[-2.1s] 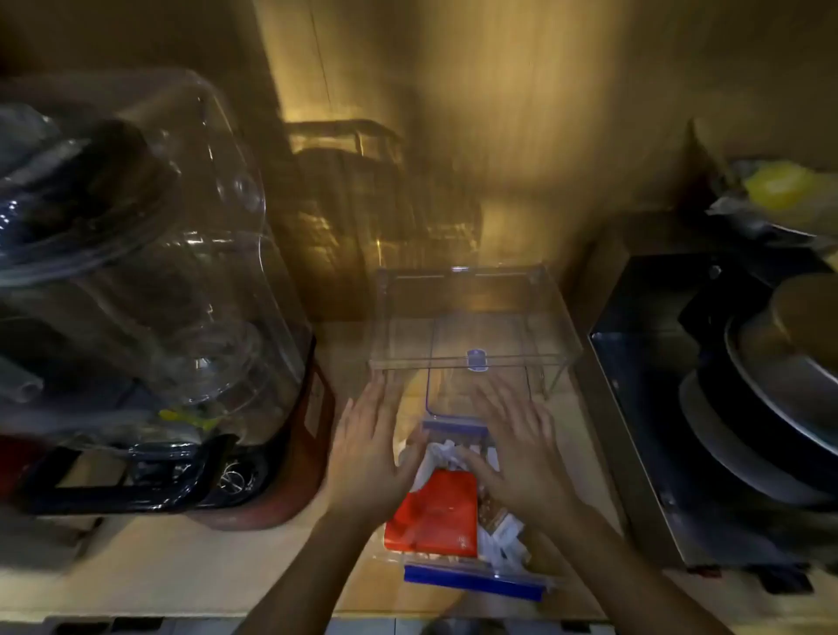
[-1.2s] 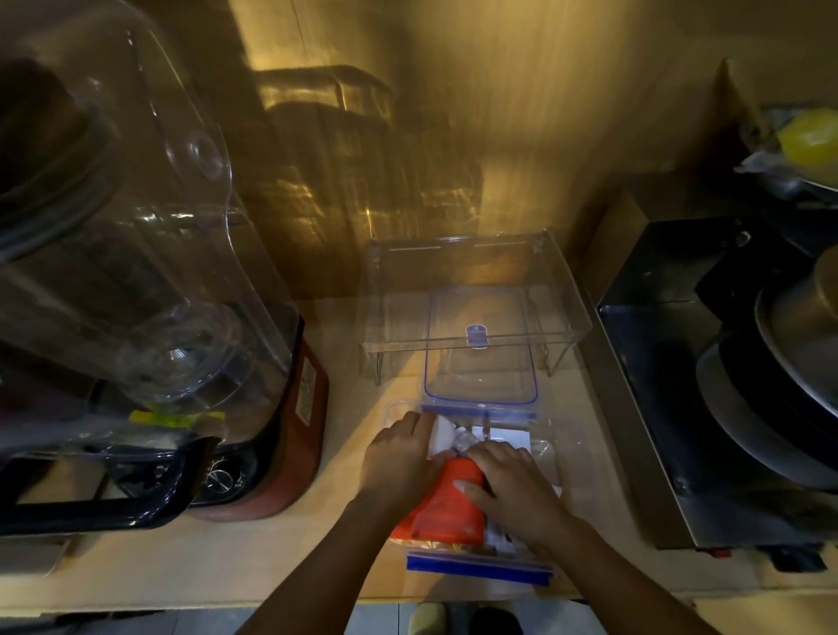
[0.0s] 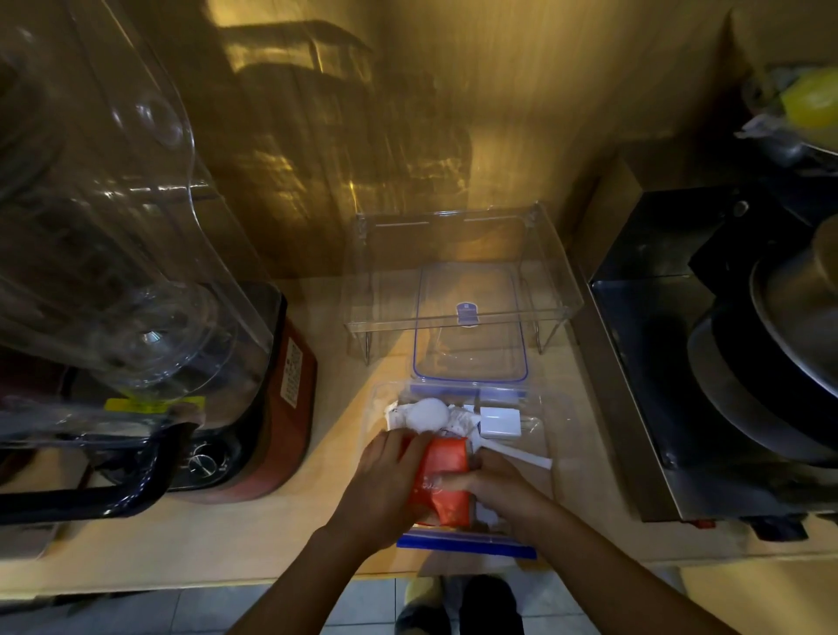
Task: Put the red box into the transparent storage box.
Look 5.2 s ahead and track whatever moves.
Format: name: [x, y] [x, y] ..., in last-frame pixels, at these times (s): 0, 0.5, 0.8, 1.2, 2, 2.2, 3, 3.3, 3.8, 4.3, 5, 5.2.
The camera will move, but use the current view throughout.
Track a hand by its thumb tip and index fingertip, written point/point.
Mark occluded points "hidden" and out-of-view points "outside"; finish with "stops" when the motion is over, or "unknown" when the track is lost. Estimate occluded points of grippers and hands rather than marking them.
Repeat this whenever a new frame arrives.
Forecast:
red box: [443, 482] [436, 461] [423, 441] [374, 409] [365, 399] [362, 392] [357, 382] [356, 394] [351, 394] [372, 395] [378, 432] [383, 419]
bundle of paper-wrapped straws: [487, 513] [487, 513] [487, 513] [425, 490] [437, 499] [440, 488] [428, 479] [418, 478] [466, 439] [483, 454] [485, 468] [492, 479]
left hand: [448, 507]/[437, 422] [445, 474]/[439, 396] [431, 430]/[408, 388] [375, 391]/[340, 374] [365, 391]/[326, 371] [360, 386]/[321, 368] [356, 375]/[318, 362] [355, 388]/[315, 372] [344, 382]/[312, 376] [356, 379]/[332, 382] [365, 408]/[343, 402] [376, 402]/[350, 391]
right hand: [427, 477]/[435, 455] [434, 455]/[450, 420] [454, 389]/[457, 382] [431, 458]/[437, 432] [383, 446]/[373, 453] [462, 476]/[448, 470] [426, 497]/[432, 449] [430, 490]/[435, 440] [446, 451]/[458, 430] [496, 440]/[509, 418] [419, 432]/[413, 400] [430, 463]/[426, 445]

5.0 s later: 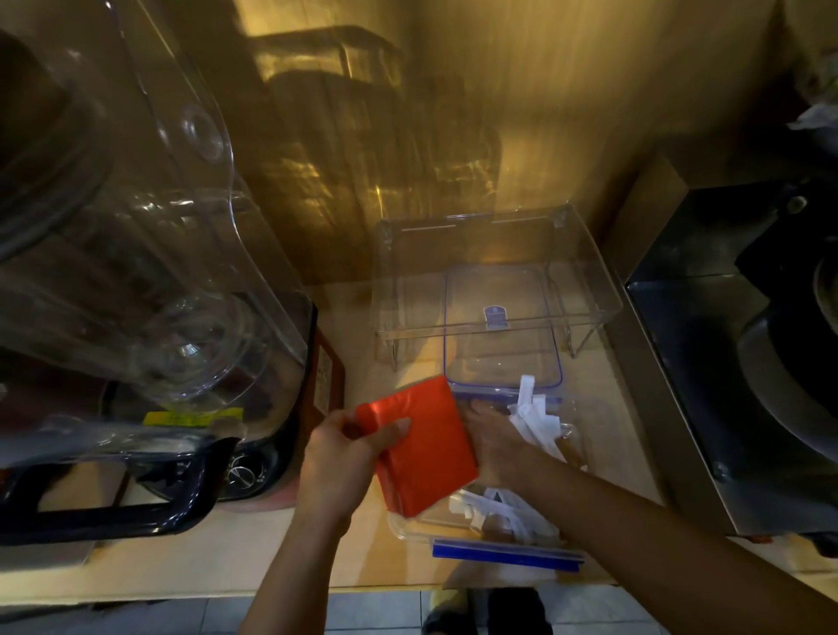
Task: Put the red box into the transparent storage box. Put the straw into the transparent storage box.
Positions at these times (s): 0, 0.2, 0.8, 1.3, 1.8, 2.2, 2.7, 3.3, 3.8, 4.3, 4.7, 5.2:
red box: [419, 445] [422, 430] [475, 434] [486, 459] [502, 437] [512, 435] [494, 443] [488, 437] [484, 432] [505, 437] stops
bundle of paper-wrapped straws: [521, 478] [529, 490] [551, 484] [558, 488] [564, 490] [560, 492] [561, 496] [552, 495] [548, 496] [543, 498] [568, 471] [562, 451]
left hand: [402, 419]/[379, 412] [413, 412]/[385, 401] [458, 445]/[445, 390] [458, 420]/[489, 395] [538, 469]/[451, 400] [516, 468]/[474, 398] [506, 480]/[500, 398] [510, 476]/[483, 404] [475, 467]/[493, 414] [513, 453]/[527, 435] [569, 406]/[564, 408] [594, 434]/[581, 423]
right hand: [452, 440]/[444, 408] [465, 472]/[459, 454] [513, 467]/[502, 444] [517, 455]/[493, 419] [517, 456]/[506, 435] [526, 486]/[520, 446] [527, 475]/[520, 455] [517, 450]/[513, 432] [512, 447]/[506, 419] [552, 434]/[544, 418] [570, 446]/[595, 418] [568, 441]/[552, 434]

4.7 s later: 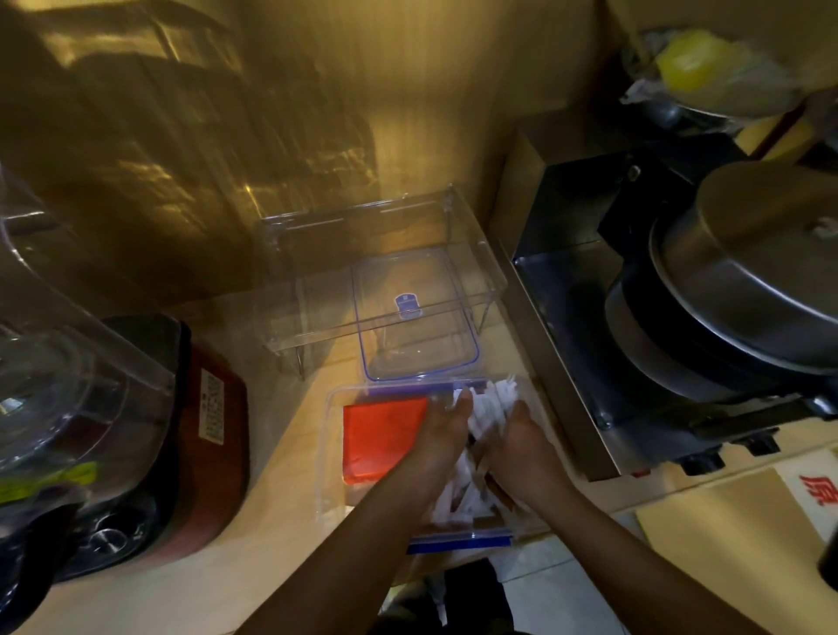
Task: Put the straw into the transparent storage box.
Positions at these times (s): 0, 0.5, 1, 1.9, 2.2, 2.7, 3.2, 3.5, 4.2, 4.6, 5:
bundle of paper-wrapped straws: [477, 448] [468, 431] [428, 410] [347, 439] [353, 441] [370, 446] [414, 471] [414, 480] [422, 505] [433, 510] [443, 508]
left hand: [467, 387]/[467, 388] [491, 410]/[482, 400] [448, 390]/[451, 392] [347, 395]/[338, 403] [361, 401]/[357, 408] [411, 424]/[416, 422] [350, 423]/[356, 419] [378, 442]/[369, 426] [413, 513]/[400, 477] [426, 511]/[431, 490] [423, 509]/[429, 499]
right hand: [474, 424]/[496, 393] [471, 420]/[457, 416] [446, 434]/[432, 406] [437, 439]/[420, 426] [421, 396]/[395, 420] [397, 502]/[393, 431] [470, 495]/[442, 474] [453, 506]/[436, 475] [435, 526]/[421, 507] [436, 505]/[423, 502] [473, 424]/[471, 436]

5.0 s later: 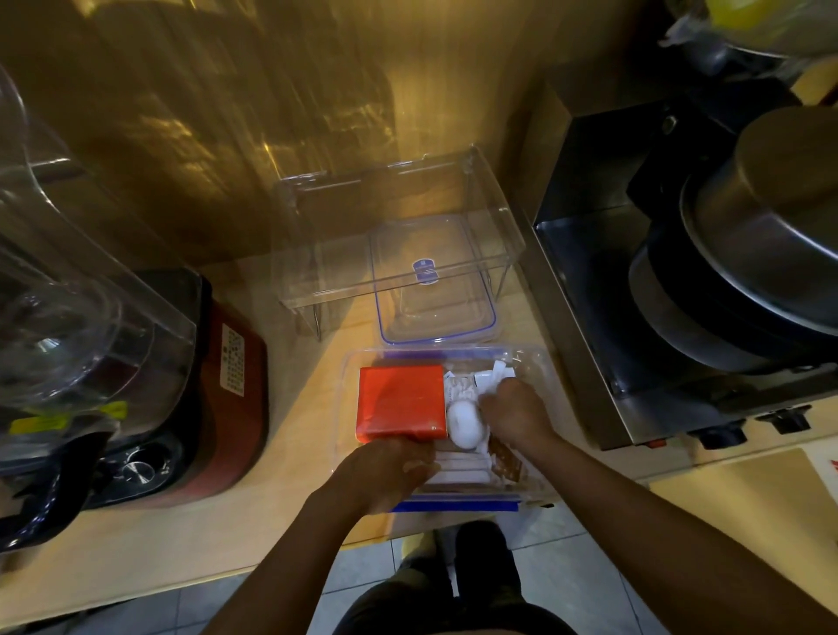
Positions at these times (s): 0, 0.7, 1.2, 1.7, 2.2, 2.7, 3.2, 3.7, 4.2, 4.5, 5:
bundle of paper-wrapped straws: [452, 467] [424, 472] [451, 469] [452, 468] [454, 471] [454, 471] [453, 473] [451, 472] [436, 464] stops
single paper-wrapped straw: [498, 380] [415, 449] hidden hidden hidden hidden hidden hidden hidden hidden hidden
left hand: [432, 467]/[439, 459] [402, 448]/[420, 452] [415, 465]/[440, 446] [424, 455]/[426, 456] [431, 464]/[444, 459] [426, 462]/[435, 462] [426, 459]/[432, 460] [423, 464]/[427, 466] [385, 420]/[393, 407] [393, 462]/[398, 414] [406, 434]/[399, 392]
right hand: [486, 390]/[484, 403] [415, 445]/[428, 447] [483, 442]/[475, 416] [501, 415]/[503, 396] [473, 418]/[472, 413] [469, 427]/[477, 418] [467, 430]/[474, 418] [476, 394]/[485, 388] [423, 460]/[427, 450] [431, 435]/[438, 427] [440, 424]/[446, 391]

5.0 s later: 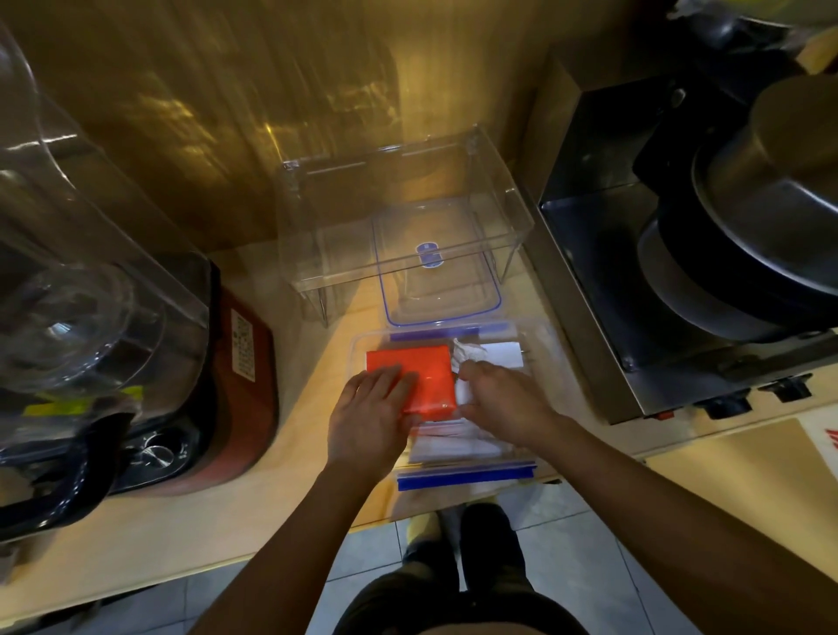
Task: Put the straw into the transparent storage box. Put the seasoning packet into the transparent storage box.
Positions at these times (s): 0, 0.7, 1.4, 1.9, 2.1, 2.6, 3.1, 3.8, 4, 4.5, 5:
brown and white seasoning packet: [467, 355] [467, 355] [467, 355] [470, 355] [472, 349] [476, 334] [475, 367] [456, 364] [463, 372] [461, 385] [455, 367]
brown and white seasoning packet: [507, 392] [507, 392] [507, 392] [507, 392] [507, 392] [507, 392] [507, 392] [507, 392] [504, 394] [497, 397] [495, 376]
small round white cup: [463, 391] [463, 391] [467, 397] [473, 389] [478, 389] [474, 385] [482, 390] stops
left hand: [420, 414]/[411, 373] [419, 416]/[412, 373] [421, 412]/[414, 369] [448, 368]/[449, 354] [459, 341]/[473, 325] [452, 328]/[455, 323] [463, 359]/[474, 347] [446, 349]/[448, 364] [455, 357]/[458, 364] [456, 371]/[450, 380] [445, 352]/[455, 359]
right hand: [453, 404]/[457, 371] [487, 430]/[478, 411] [476, 393]/[480, 391] [469, 397]/[473, 376] [476, 397]/[476, 375] [476, 407]/[470, 384] [480, 363]/[472, 360] [515, 364]/[508, 368] [491, 403]/[488, 393] [491, 403]/[492, 393] [500, 370]/[490, 376]

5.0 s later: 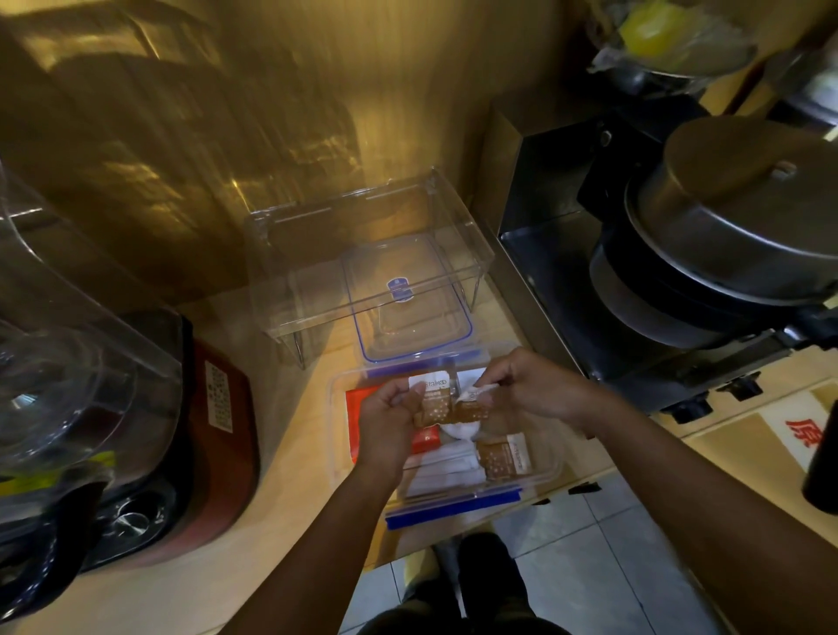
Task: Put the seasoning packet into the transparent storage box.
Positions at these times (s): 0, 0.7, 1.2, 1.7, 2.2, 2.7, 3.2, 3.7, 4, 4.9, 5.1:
brown and white seasoning packet: [432, 398] [443, 415] [421, 411] [415, 419] [438, 415] [441, 431] [429, 411] [415, 416] stops
brown and white seasoning packet: [471, 403] [461, 424] [425, 416] [417, 424] [442, 419] [445, 435] [431, 415] [418, 420] [413, 415] stops
brown and white seasoning packet: [503, 457] [503, 457] [492, 460] [486, 438] [450, 412] [450, 431] [433, 417] [419, 421] [414, 417] stops
left hand: [421, 385]/[431, 391] [444, 395]/[449, 407] [396, 383]/[416, 392] [390, 389]/[410, 401] [421, 383]/[437, 403] [426, 391]/[435, 418] [411, 393]/[416, 407] [398, 395]/[406, 407] [395, 391]/[399, 401] stops
right hand: [476, 397]/[467, 404] [448, 404]/[468, 405] [484, 452]/[480, 436] [478, 436]/[475, 432] [438, 408]/[448, 407] [440, 431]/[451, 414] [478, 428]/[476, 429] [502, 459]/[493, 448] [479, 456]/[473, 444] [458, 440]/[468, 458] [448, 424]/[460, 449]

